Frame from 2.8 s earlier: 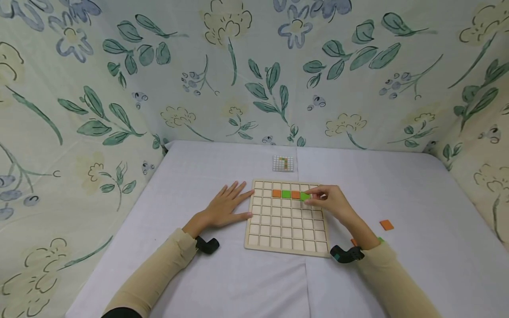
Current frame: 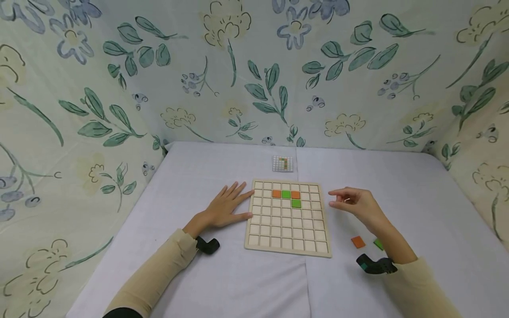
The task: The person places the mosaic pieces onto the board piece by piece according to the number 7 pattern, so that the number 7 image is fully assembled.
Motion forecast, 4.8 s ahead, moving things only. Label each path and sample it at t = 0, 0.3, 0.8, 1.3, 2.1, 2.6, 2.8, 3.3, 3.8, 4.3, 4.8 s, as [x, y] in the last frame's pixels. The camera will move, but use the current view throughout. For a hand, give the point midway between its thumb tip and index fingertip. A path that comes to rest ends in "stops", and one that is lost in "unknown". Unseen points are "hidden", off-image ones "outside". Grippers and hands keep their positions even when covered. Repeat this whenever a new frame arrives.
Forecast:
orange square mosaic tile: [358, 242] [358, 242] [358, 242] [358, 242] [358, 242] [357, 241] [358, 239] [353, 228] [342, 217] [328, 210] [314, 206]
right hand: [334, 199] [350, 206] [361, 226] [365, 240] [365, 246] [364, 244] [365, 243] [359, 232] [348, 222] [334, 213] [319, 210]

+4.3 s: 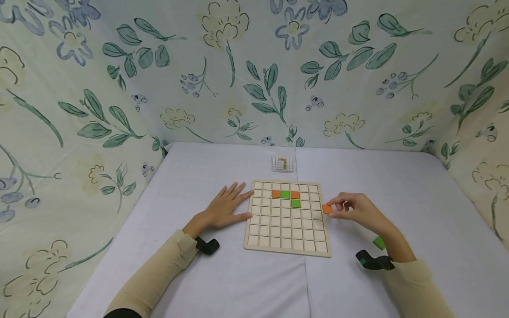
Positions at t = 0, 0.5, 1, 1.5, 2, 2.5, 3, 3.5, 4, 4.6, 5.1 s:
orange square mosaic tile: [327, 209] [313, 206] [304, 207] [298, 210] stops
right hand: [333, 213] [318, 210] [308, 210] [302, 211] [302, 214] [301, 214] [313, 207] [343, 211] [371, 221] [388, 239] [389, 246]

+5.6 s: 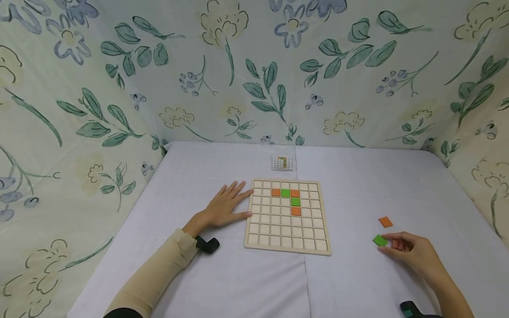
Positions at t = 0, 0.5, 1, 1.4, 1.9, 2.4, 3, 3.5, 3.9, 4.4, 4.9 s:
green square mosaic tile: [380, 240] [379, 240] [381, 237] [374, 228] [356, 218] [337, 215] [319, 215] [305, 217] [299, 219] stops
right hand: [390, 246] [388, 245] [389, 240] [383, 232] [363, 221] [345, 218] [325, 218] [311, 220] [305, 221] stops

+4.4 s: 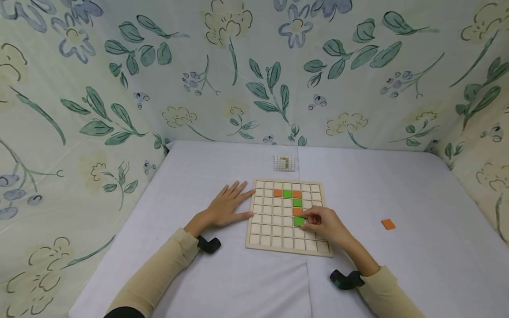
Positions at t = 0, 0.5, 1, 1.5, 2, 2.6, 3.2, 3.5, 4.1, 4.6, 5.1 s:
orange square mosaic tile: [388, 224] [388, 224] [388, 224] [388, 224] [388, 224] [388, 224] [388, 223] [388, 223] [387, 223] [385, 218] [370, 215]
right hand: [304, 224] [304, 224] [311, 219] [340, 212] [370, 211] [395, 219] [397, 225] [396, 227] [396, 225] [393, 222] [378, 217]

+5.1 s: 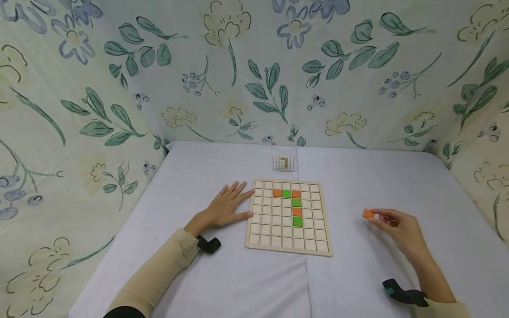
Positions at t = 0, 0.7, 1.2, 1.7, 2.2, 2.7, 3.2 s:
orange square mosaic tile: [368, 214] [336, 216] [316, 223] [303, 227] [299, 230] stops
right hand: [377, 216] [343, 220] [322, 225] [309, 230] [304, 232] stops

